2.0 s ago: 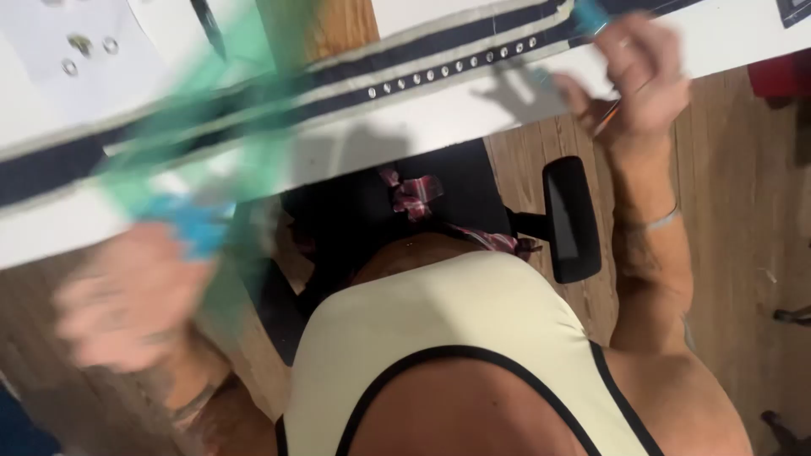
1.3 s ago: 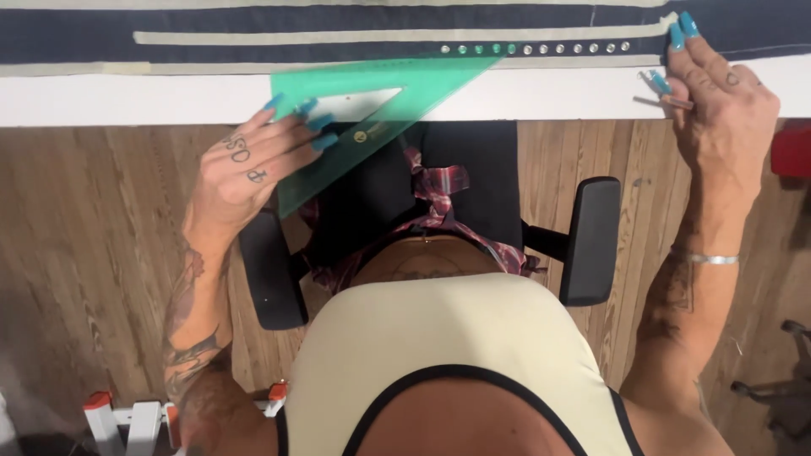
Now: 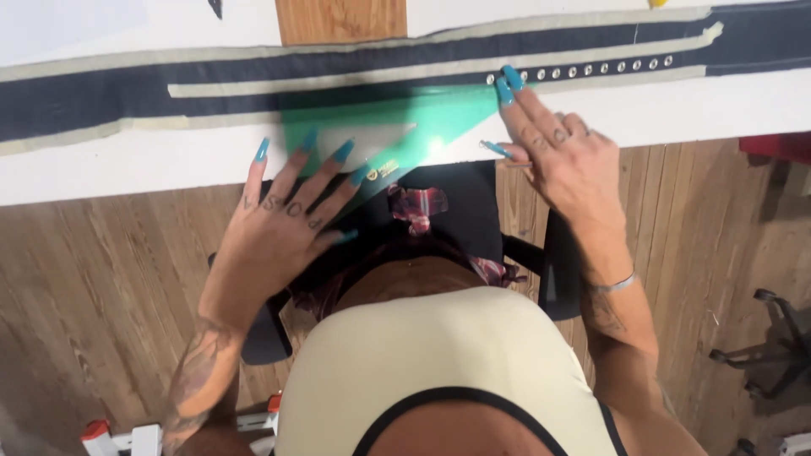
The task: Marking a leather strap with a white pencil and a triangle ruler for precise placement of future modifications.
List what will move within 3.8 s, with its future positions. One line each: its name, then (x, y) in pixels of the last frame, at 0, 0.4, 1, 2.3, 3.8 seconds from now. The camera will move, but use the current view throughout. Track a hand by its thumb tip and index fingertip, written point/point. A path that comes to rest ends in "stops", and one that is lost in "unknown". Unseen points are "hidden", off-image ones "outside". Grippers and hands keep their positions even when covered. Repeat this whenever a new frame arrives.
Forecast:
green transparent triangle ruler: (365, 133) (363, 135) (340, 139) (418, 136) (421, 139)
orange striped pencil: (520, 163) (534, 166) (522, 185) (543, 172) (545, 174)
left hand: (343, 233)/(355, 181) (411, 211)/(416, 137) (343, 173)/(386, 140) (369, 182)/(277, 151) (470, 174)/(459, 126)
right hand: (503, 149)/(506, 94) (523, 145)/(519, 103) (515, 153)/(512, 121) (501, 169)/(500, 185) (498, 167)/(496, 189)

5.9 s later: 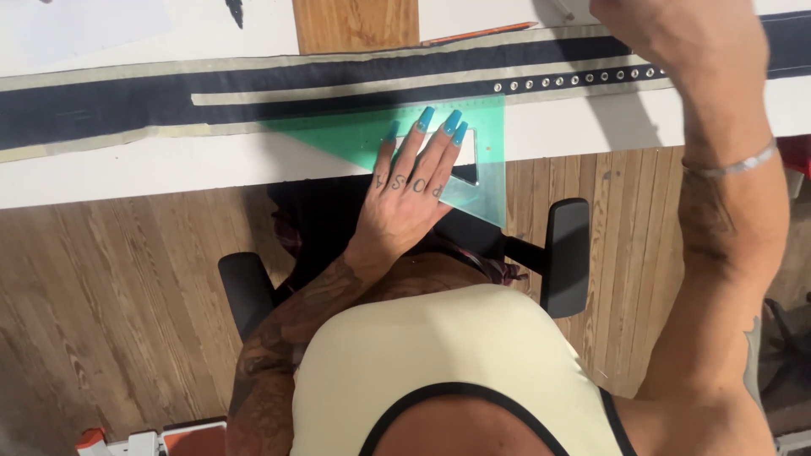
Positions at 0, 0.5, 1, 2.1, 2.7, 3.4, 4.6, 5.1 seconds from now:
white pencil: hidden hidden hidden (626, 63) (622, 64) (619, 70) (572, 60) (540, 56)
left hand: (463, 182)/(458, 142) (464, 190)/(458, 145) (471, 177)/(457, 140) (467, 175)/(457, 140) (462, 177)/(455, 142) (447, 175)/(456, 140) (454, 175)/(455, 139) (451, 162)/(457, 138)

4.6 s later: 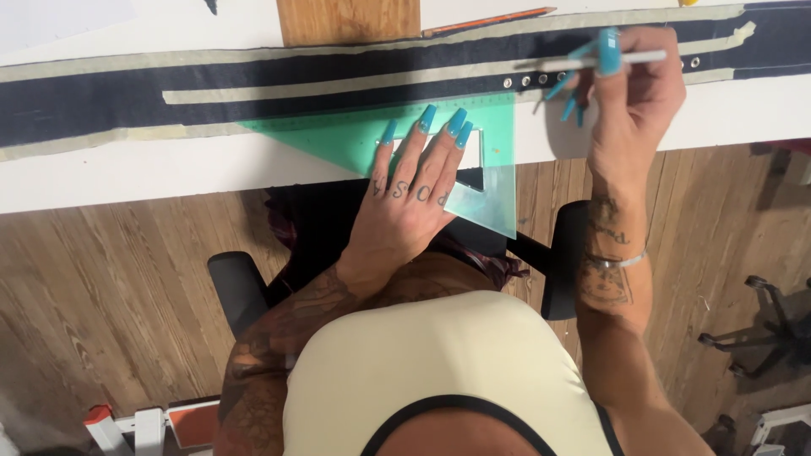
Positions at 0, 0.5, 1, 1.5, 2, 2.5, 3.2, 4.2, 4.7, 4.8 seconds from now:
white pencil: (593, 61) (557, 56) (563, 55) (567, 54) (564, 51) (565, 50) (556, 45) (554, 47) (550, 60) (547, 59)
left hand: (455, 182)/(458, 147) (453, 171)/(459, 146) (458, 181)/(462, 144) (443, 178)/(456, 140) (450, 183)/(460, 138) (454, 166)/(457, 134) (458, 180)/(461, 138) (450, 164)/(456, 137) (460, 170)/(463, 138) (462, 167)/(462, 136)
right hand: (606, 52)/(602, 51) (566, 39)/(559, 47) (575, 32)/(563, 49) (578, 33)/(566, 47) (575, 27)/(567, 44) (577, 27)/(567, 44) (568, 26)/(557, 40) (566, 28)/(558, 36) (562, 41)/(552, 50) (558, 42)/(548, 52)

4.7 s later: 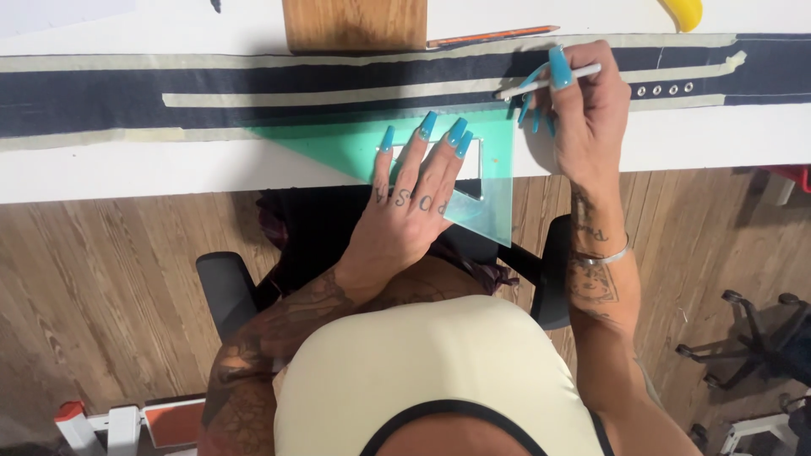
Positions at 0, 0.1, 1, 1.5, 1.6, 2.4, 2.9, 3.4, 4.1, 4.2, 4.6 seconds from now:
white pencil: (549, 82) (546, 82) (546, 81) (556, 58) (559, 43) (538, 81) (534, 84) (527, 96) (553, 38) stops
right hand: (561, 66)/(550, 73) (558, 66)/(547, 74) (553, 65)/(549, 77) (559, 52)/(549, 50) (561, 55)/(554, 44) (532, 66)/(533, 83) (525, 70)/(531, 86) (513, 79)/(529, 95) (568, 33)/(553, 35) stops

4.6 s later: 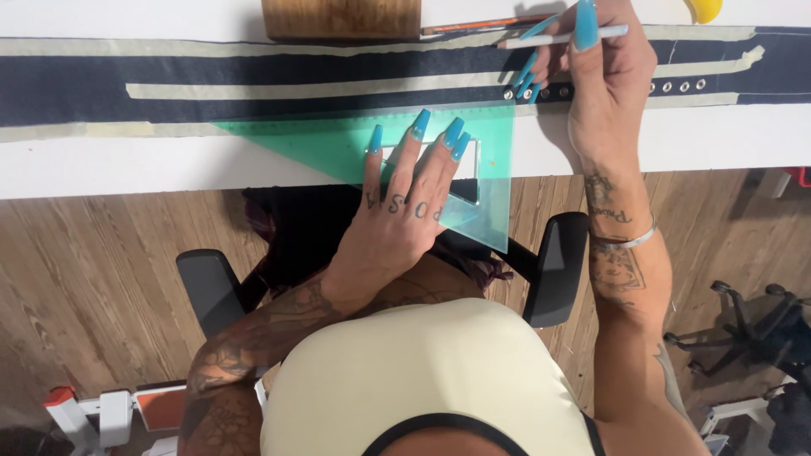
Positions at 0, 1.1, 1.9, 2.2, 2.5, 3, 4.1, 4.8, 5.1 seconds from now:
white pencil: (563, 38) (541, 79) (534, 102) (539, 96) (576, 54) (577, 57) (546, 84) (533, 88) (533, 83)
left hand: (446, 203)/(452, 155) (444, 186)/(449, 155) (440, 187)/(450, 157) (443, 188)/(449, 156) (445, 179)/(448, 154) stops
right hand: (581, 33)/(558, 34) (550, 54)/(534, 74) (520, 82)/(538, 102) (514, 86)/(530, 100) (587, 49)/(586, 49) (603, 58)/(589, 51) (563, 65)/(551, 78) (544, 71)/(538, 78) (548, 67)/(538, 76)

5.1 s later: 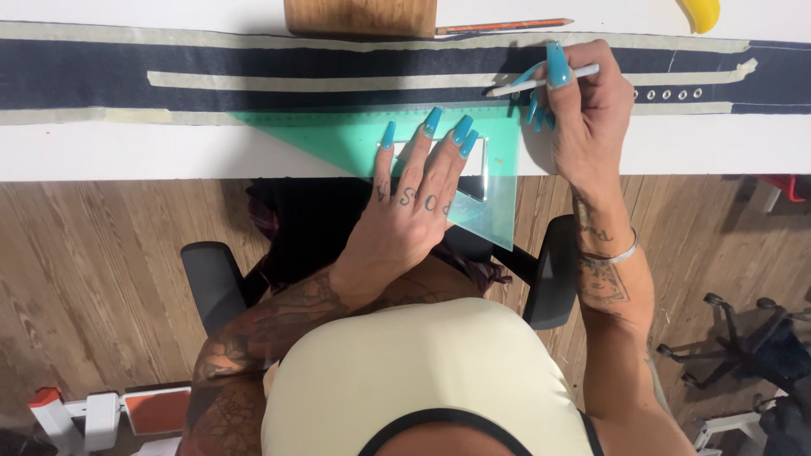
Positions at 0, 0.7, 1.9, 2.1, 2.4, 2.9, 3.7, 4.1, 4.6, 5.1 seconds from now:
white pencil: (542, 81) (536, 82) (536, 87) (539, 85) (543, 82) (532, 83) (520, 88) (518, 92) (555, 65) (511, 78)
left hand: (458, 172)/(459, 150) (442, 172)/(455, 149) (443, 173)/(450, 150) (439, 163)/(456, 148) (457, 168)/(455, 149) stops
right hand: (557, 65)/(547, 75) (553, 63)/(543, 77) (552, 68)/(546, 83) (557, 69)/(550, 79) (561, 67)/(551, 76) (547, 69)/(539, 76) (528, 74)/(524, 81) (516, 75)/(530, 89) (576, 50)/(566, 59) (519, 62)/(517, 73)

